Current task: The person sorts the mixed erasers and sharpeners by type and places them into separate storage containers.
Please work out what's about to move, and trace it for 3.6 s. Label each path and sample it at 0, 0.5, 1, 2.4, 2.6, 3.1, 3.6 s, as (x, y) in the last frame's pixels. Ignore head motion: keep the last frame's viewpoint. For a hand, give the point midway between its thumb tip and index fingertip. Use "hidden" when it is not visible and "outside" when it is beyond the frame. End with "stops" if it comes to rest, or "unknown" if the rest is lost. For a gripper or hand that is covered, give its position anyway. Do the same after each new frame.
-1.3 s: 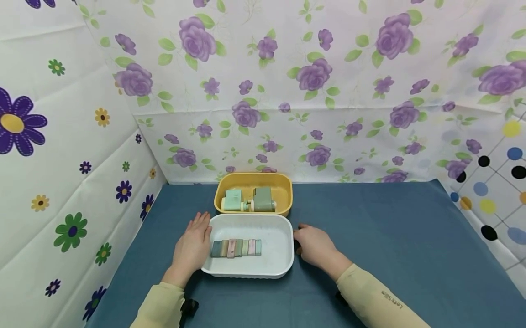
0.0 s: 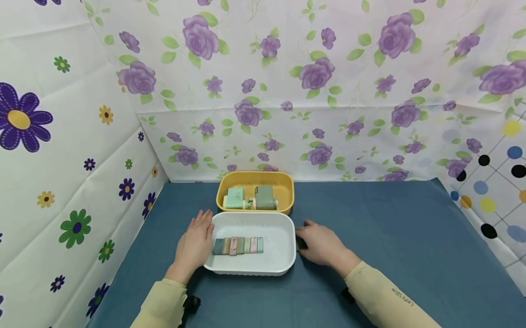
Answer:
dark blue-gray eraser: (301, 242) (302, 240) (304, 233) (287, 228) (281, 232) (272, 238) (269, 242)
right hand: (292, 240) (297, 237) (299, 230) (282, 227) (276, 231) (268, 236) (269, 241)

